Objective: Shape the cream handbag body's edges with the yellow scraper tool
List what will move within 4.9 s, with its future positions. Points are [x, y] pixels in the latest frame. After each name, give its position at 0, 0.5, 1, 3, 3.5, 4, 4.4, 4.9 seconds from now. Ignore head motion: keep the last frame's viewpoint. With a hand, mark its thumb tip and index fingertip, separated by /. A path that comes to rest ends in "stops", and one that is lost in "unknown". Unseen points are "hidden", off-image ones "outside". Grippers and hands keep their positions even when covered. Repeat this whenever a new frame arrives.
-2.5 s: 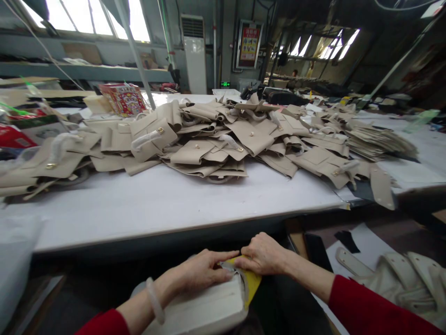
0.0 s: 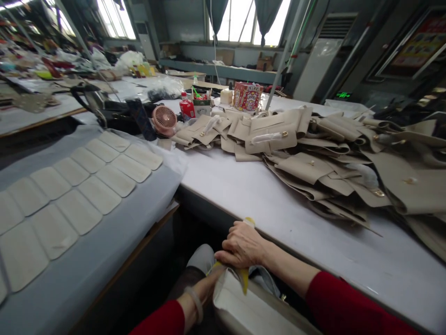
cream handbag body: hidden hidden [256, 314] [274, 332] [274, 332] [274, 332] [276, 332] outside
yellow scraper tool: [243, 270] [244, 271] [244, 276] outside outside [215, 333] outside outside
right hand: [214, 255]/[231, 254] [215, 262]/[232, 258] [215, 262]/[232, 260] outside [215, 318]/[197, 312] [217, 314]/[196, 313] [219, 316]/[191, 329] [230, 321]/[204, 329]

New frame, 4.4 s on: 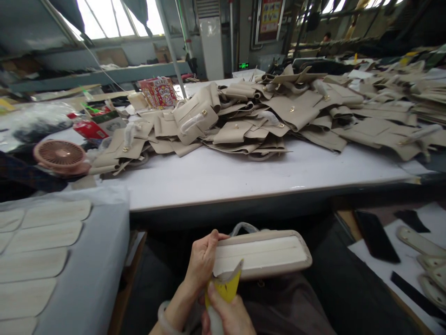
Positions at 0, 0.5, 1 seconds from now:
yellow scraper tool: [222, 294] [232, 282] [240, 288]
left hand: [218, 230]/[229, 241] [223, 228]/[230, 242] [209, 220]/[223, 233]
right hand: [212, 280]/[199, 311] [219, 276]/[209, 300] [243, 289]/[235, 315]

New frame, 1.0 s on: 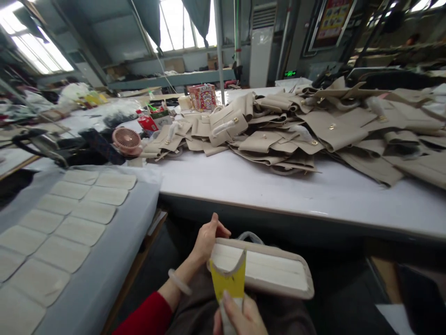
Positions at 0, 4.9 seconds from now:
cream handbag body: [262, 270] [254, 247]
yellow scraper tool: [229, 284] [332, 198]
left hand: [217, 216]/[227, 233] [202, 268]/[210, 258]

